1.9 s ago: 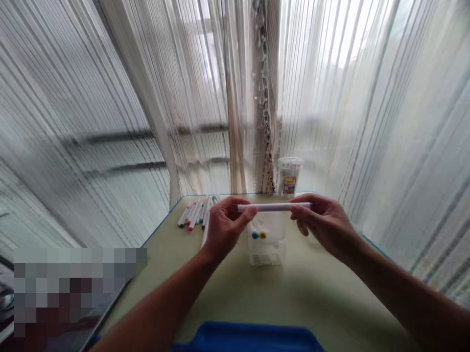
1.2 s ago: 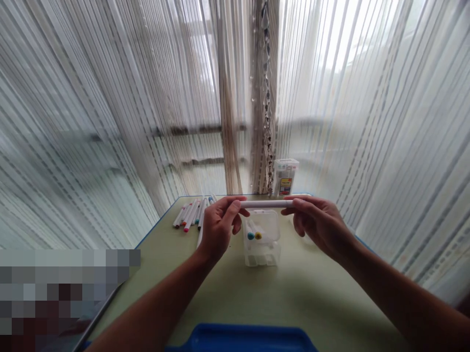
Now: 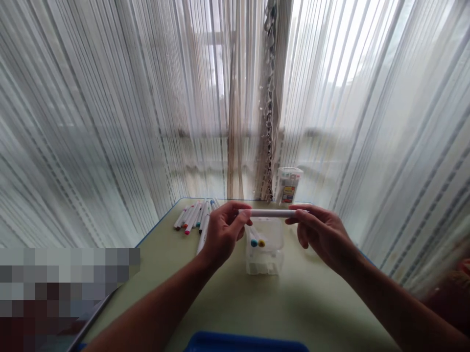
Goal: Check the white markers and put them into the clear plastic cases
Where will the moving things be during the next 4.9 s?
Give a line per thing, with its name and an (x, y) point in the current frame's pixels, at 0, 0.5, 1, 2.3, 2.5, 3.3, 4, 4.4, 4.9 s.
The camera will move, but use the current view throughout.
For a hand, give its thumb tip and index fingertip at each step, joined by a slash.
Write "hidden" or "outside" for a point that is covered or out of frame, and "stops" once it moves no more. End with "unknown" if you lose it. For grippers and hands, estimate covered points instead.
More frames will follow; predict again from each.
left hand: (253, 210)/(252, 211) (243, 206)/(250, 204) (251, 208)/(252, 206) (243, 204)/(249, 200) (250, 206)/(250, 204) (259, 213)/(253, 210) (245, 202)/(252, 202) (247, 201)/(251, 207) (257, 214)/(253, 209)
right hand: (296, 211)/(290, 210) (302, 203)/(289, 203) (302, 203)/(292, 204) (305, 202)/(293, 205) (303, 204)/(295, 210) (294, 214)/(294, 209) (305, 203)/(293, 203) (295, 213)/(297, 207) (299, 208)/(295, 210)

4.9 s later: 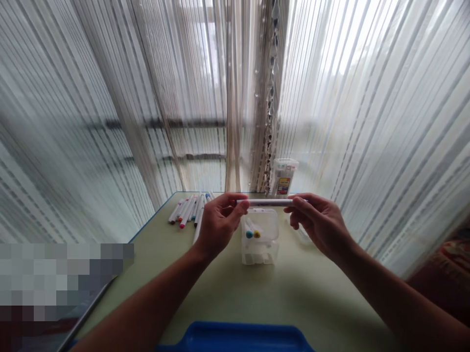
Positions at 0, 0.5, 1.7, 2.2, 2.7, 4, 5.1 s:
left hand: (252, 206)/(248, 202) (247, 201)/(246, 203) (246, 207)/(247, 201) (246, 205)/(248, 201) (253, 211)/(248, 205) (255, 211)/(249, 204) (244, 200)/(241, 197)
right hand: (295, 199)/(291, 201) (290, 206)/(288, 199) (292, 206)/(289, 199) (290, 203)/(288, 198) (287, 209)/(288, 202) (291, 205)/(289, 201) (295, 202)/(290, 198)

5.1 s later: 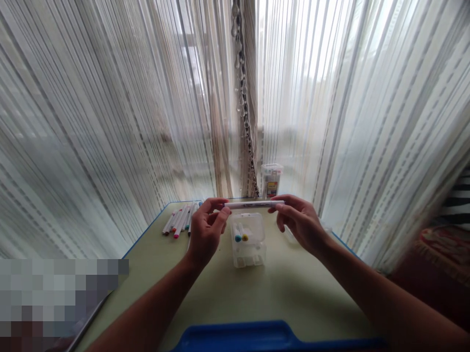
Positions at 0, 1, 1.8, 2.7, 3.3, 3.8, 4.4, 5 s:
white marker with purple cap: (254, 204) (261, 208) (259, 206) (259, 209) (258, 209) (250, 201) (243, 201) (255, 208)
left hand: (230, 207)/(228, 204) (247, 223)/(244, 210) (243, 217)/(237, 208) (246, 221)/(240, 211) (244, 219)/(238, 213) (223, 203)/(220, 201) (220, 203)/(218, 199) (242, 222)/(236, 217)
right hand: (275, 205)/(272, 202) (277, 206)/(274, 203) (276, 204)/(277, 202) (275, 206)/(273, 204) (275, 206)/(274, 203) (298, 193)/(281, 195) (289, 197)/(277, 196) (275, 203)/(272, 200)

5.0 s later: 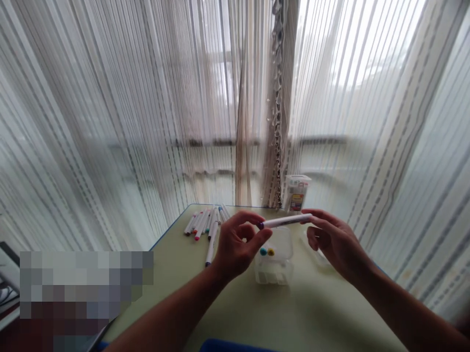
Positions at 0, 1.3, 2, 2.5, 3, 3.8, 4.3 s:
white marker with purple cap: (286, 221) (266, 205) (281, 214) (282, 216) (283, 215) (259, 206) (264, 209)
left hand: (272, 234)/(265, 227) (242, 208)/(240, 205) (256, 214)/(249, 212) (254, 216)/(254, 209) (260, 221)/(260, 213) (238, 205)/(237, 204) (240, 208)/(238, 207)
right hand: (308, 218)/(303, 214) (322, 215)/(308, 212) (311, 220)/(308, 217) (312, 217)/(309, 217) (309, 219)/(306, 215) (328, 215)/(310, 213) (324, 217)/(307, 214)

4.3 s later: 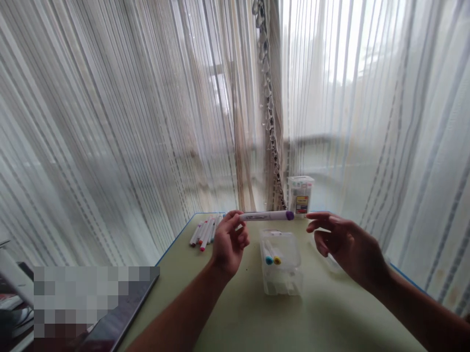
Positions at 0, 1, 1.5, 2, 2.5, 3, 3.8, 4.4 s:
white marker with purple cap: (266, 215) (288, 224) (287, 225) (289, 223) (284, 225) (285, 224) (280, 221) (256, 213)
left hand: (242, 216)/(240, 215) (250, 218)/(251, 219) (250, 217)/(251, 218) (250, 217)/(250, 219) (251, 217)/(251, 218) (255, 217)/(254, 219) (255, 218)/(255, 216) (239, 217)/(236, 213)

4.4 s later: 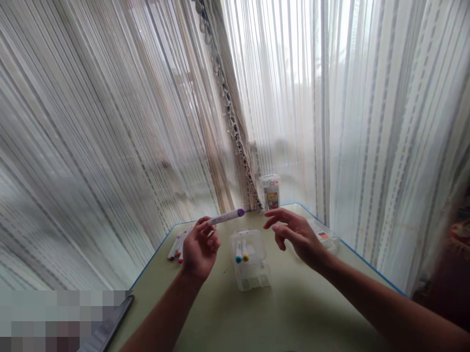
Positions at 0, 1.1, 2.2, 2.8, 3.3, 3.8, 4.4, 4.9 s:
white marker with purple cap: (226, 217) (248, 222) (272, 241) (253, 258) (249, 255) stops
left hand: (209, 224)/(207, 220) (223, 223)/(225, 226) (223, 229)/(228, 230) (229, 232)/(240, 234) stops
right hand: (272, 226)/(266, 219) (272, 223)/(270, 216) (276, 246)/(281, 236) (256, 270)/(259, 263) (257, 267)/(252, 260) (258, 263)/(250, 257) (259, 258)/(256, 255) (261, 257)/(261, 264)

